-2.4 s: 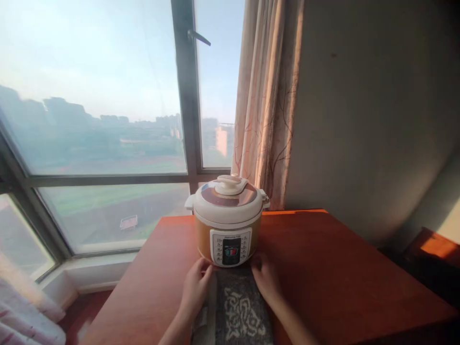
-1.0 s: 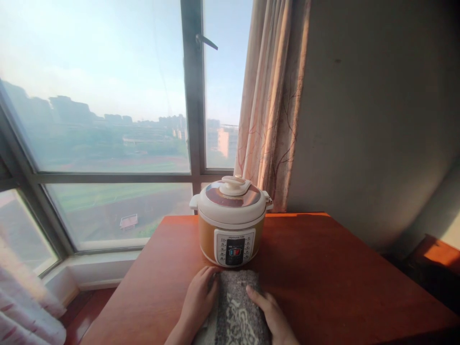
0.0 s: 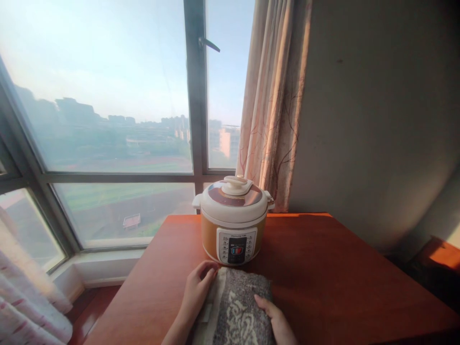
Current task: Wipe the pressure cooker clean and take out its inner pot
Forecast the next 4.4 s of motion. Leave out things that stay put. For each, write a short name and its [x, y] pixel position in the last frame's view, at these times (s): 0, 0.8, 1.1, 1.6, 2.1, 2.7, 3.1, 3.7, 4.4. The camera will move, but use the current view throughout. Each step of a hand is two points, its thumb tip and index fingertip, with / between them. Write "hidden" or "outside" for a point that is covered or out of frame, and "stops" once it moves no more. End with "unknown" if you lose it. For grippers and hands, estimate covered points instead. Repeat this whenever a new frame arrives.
gray patterned cleaning cloth: [236, 307] [258, 192] [258, 191] [257, 187] [257, 183] [255, 189] [261, 197] [262, 195] [255, 188]
left hand: [216, 269]/[219, 270] [218, 275]/[221, 276] [204, 248]/[209, 247] [210, 184]/[212, 184] [212, 188]/[213, 193] [211, 192]/[214, 195] [210, 192]/[213, 197] [210, 192]/[213, 197] [207, 192]/[212, 193]
right hand: [256, 295]/[243, 304] [244, 201]/[246, 190] [248, 200]/[249, 188] unknown

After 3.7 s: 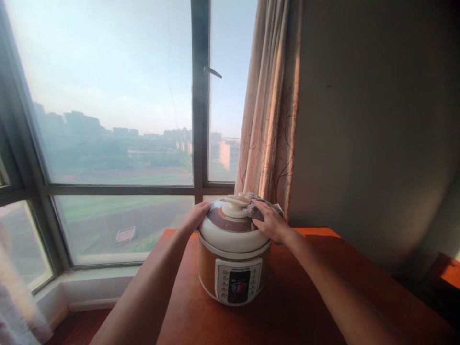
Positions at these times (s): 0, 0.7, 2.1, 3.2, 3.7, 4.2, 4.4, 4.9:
gray patterned cleaning cloth: [262, 209] [254, 201] [254, 201] [261, 211] [262, 208] [238, 193] [230, 188] [235, 192]
right hand: [253, 220]/[249, 202] [249, 205]/[250, 200] [253, 209]/[247, 197] [255, 226]/[248, 208] [261, 223]/[256, 205] unknown

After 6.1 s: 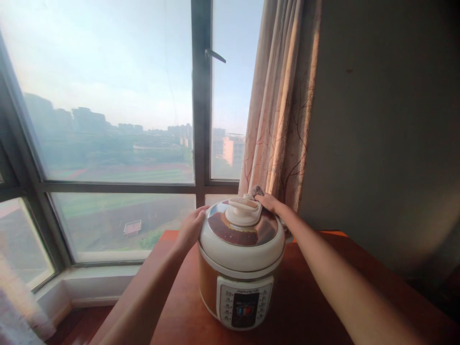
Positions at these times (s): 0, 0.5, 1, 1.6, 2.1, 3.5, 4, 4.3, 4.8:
gray patterned cleaning cloth: [257, 194] [258, 199] [274, 222] [269, 244] [273, 215] [260, 199] [238, 194] [249, 207] [274, 238]
right hand: [255, 197]/[254, 202] [260, 208]/[254, 196] [266, 244]/[257, 219] [262, 278]/[252, 238] [261, 222]/[259, 209] [248, 191]/[249, 197] [231, 192]/[233, 199] unknown

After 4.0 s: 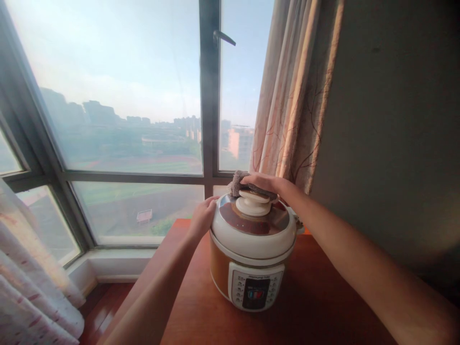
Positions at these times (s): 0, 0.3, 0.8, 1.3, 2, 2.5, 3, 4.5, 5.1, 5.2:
gray patterned cleaning cloth: [248, 185] [259, 197] [286, 228] [289, 211] [278, 234] [220, 249] hidden [237, 184] [242, 182] [242, 181]
left hand: [215, 202]/[224, 199] [215, 203]/[224, 199] [216, 204]/[224, 200] [215, 203]/[223, 200] [208, 208]/[214, 203] [201, 288]/[201, 250] unknown

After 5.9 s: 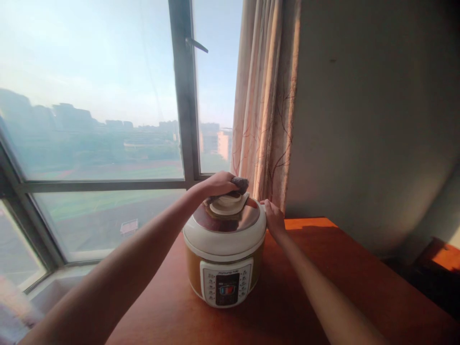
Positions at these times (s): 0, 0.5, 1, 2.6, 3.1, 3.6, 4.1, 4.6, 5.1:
gray patterned cleaning cloth: [234, 186] [209, 189] [203, 199] [218, 184] [207, 192] [198, 213] [198, 216] [206, 188] [196, 193]
left hand: [238, 189]/[235, 191] [215, 198]/[218, 194] [207, 208]/[215, 195] [223, 192]/[223, 193] [215, 199]/[218, 192] [209, 225]/[217, 208] [210, 228]/[216, 210] [220, 193]/[220, 193] [207, 193]/[206, 197]

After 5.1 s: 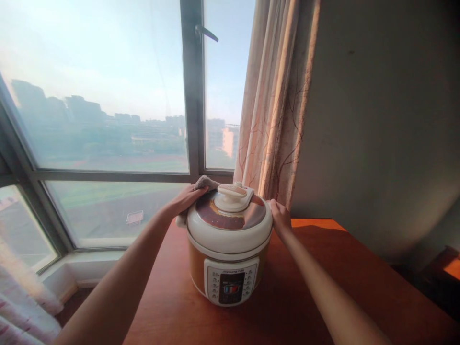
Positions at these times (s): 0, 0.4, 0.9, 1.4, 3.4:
gray patterned cleaning cloth: [201, 187] [196, 214] [230, 229] [227, 250] [240, 204]
left hand: [211, 188]/[211, 192] [214, 228]/[218, 206] [270, 250]/[272, 223] [240, 288]/[256, 256] [250, 236]/[271, 219]

